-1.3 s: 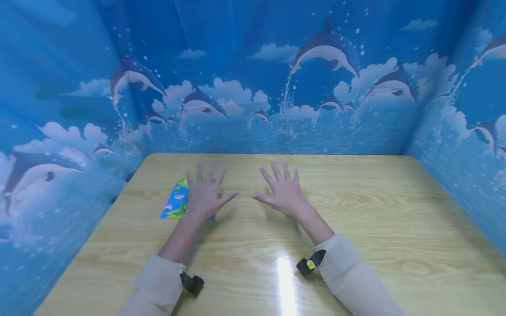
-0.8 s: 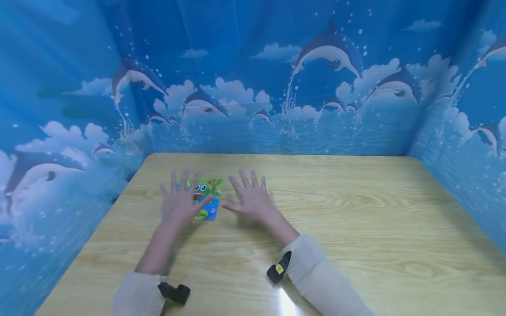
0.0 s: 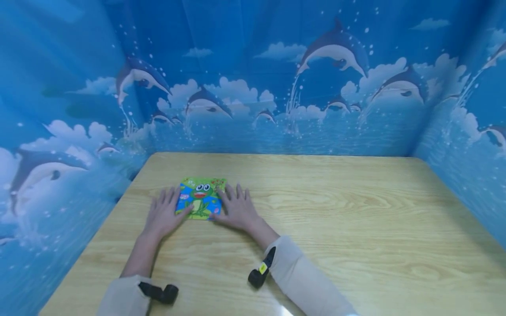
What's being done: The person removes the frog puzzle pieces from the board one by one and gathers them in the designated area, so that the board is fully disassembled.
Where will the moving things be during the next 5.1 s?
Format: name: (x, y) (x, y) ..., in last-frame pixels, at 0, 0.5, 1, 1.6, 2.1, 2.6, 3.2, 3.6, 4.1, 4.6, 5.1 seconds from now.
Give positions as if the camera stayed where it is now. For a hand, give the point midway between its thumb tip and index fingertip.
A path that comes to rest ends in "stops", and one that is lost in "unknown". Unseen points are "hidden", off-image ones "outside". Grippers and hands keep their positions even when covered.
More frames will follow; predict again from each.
frog puzzle board: (201, 198) (201, 198) (209, 201) (223, 203) (234, 205) (241, 206) (249, 207) (256, 208) (265, 208) (272, 210) (279, 212)
green and blue corner puzzle piece: (188, 184) (188, 184) (196, 186) (208, 188) (220, 190) (227, 191) (234, 192) (241, 192) (248, 193) (255, 194) (261, 196)
frog eyes puzzle piece: (204, 185) (204, 185) (212, 187) (225, 189) (236, 191) (243, 192) (250, 193) (257, 193) (265, 194) (271, 196) (278, 198)
green corner puzzle piece with red flowers: (219, 184) (219, 184) (227, 187) (240, 188) (251, 190) (258, 191) (266, 191) (272, 192) (281, 193) (287, 194) (294, 196)
left hand: (184, 196) (185, 200) (193, 203) (206, 207) unknown
right hand: (213, 202) (214, 204) (223, 205) (237, 209) (249, 211) (258, 212) (267, 213) (274, 213) (283, 214) (291, 216) unknown

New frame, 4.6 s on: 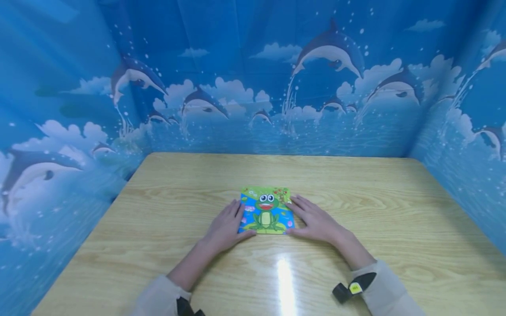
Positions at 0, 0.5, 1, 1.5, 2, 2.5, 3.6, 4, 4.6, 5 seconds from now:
frog puzzle board: (266, 211) (273, 213) (281, 215) (285, 217) stops
green and blue corner puzzle piece: (250, 195) (256, 196) (262, 198) (267, 200) stops
frog eyes puzzle piece: (266, 197) (273, 198) (280, 200) (284, 201) stops
green corner puzzle piece with red flowers: (282, 195) (289, 196) (296, 198) (301, 200) (300, 200) hidden (303, 198) stops

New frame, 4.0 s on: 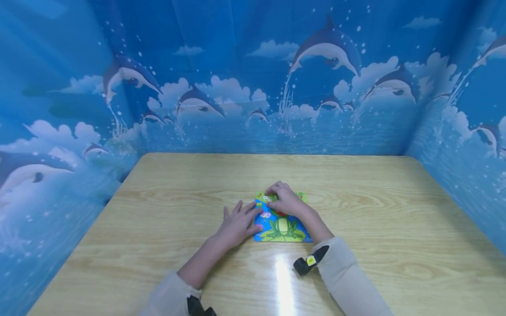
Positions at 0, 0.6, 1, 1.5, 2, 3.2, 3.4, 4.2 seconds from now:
green and blue corner puzzle piece: (265, 199) (265, 200) (265, 199) (266, 200) (266, 200) (266, 198) (270, 197) (302, 195)
right hand: (265, 199) (266, 200) (266, 200) (267, 197) (268, 197) (268, 193) (272, 192) (305, 189)

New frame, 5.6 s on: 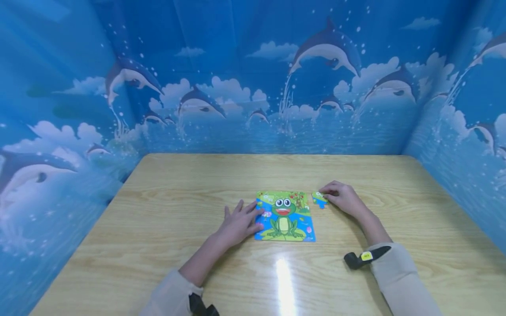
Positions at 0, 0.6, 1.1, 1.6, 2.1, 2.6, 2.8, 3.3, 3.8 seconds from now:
right hand: (322, 193) (322, 193) (322, 193) (322, 193) (322, 191) (306, 191) (294, 195) (282, 198) (282, 200)

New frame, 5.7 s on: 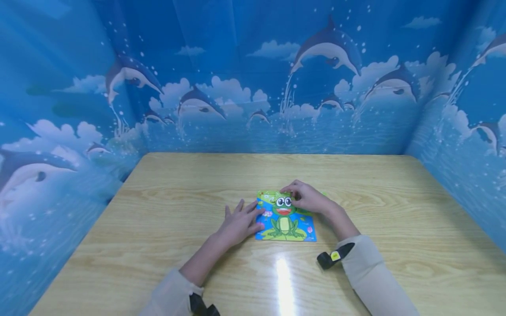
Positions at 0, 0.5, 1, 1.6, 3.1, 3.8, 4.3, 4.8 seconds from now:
frog eyes puzzle piece: (284, 199) (284, 199) (284, 199) (284, 198) (335, 193) (340, 197) stops
right hand: (284, 197) (285, 198) (285, 198) (286, 196) (341, 191) (346, 195) stops

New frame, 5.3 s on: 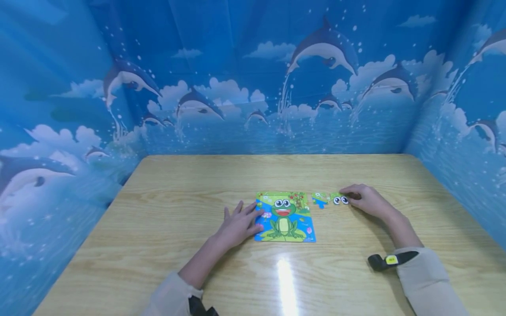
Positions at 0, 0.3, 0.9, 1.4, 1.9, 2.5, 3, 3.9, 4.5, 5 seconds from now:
right hand: (344, 196) (341, 192) (304, 193) (294, 201) (295, 201) (294, 200) (296, 200) (296, 202) (297, 201) (306, 196)

